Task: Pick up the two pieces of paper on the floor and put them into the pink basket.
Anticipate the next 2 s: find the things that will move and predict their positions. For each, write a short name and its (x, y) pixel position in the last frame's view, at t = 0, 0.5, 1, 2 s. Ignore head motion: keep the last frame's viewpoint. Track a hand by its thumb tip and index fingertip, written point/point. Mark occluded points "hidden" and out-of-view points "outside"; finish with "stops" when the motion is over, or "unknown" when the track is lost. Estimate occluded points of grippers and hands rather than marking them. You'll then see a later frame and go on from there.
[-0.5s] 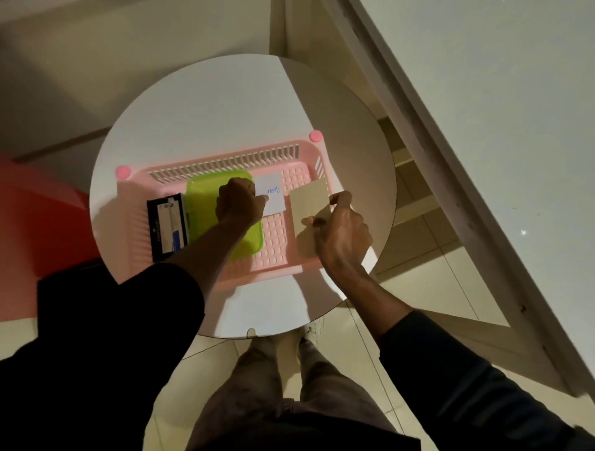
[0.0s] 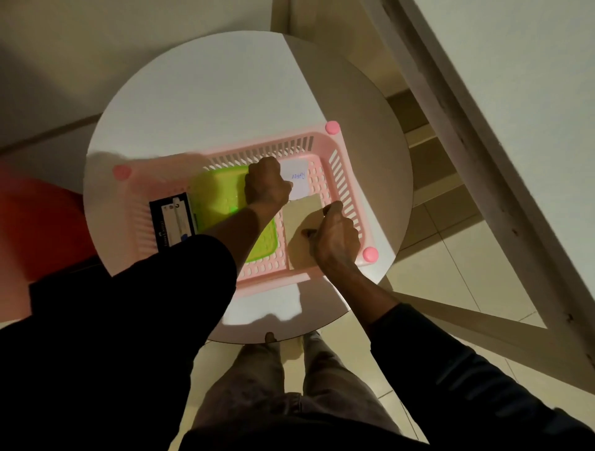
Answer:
left hand: (290, 187)/(276, 181) (301, 194)/(292, 172) (296, 202)/(286, 189) (272, 234)/(269, 201)
right hand: (309, 228)/(332, 208) (307, 237)/(314, 222) (299, 252)/(305, 230) (303, 252)/(312, 226)

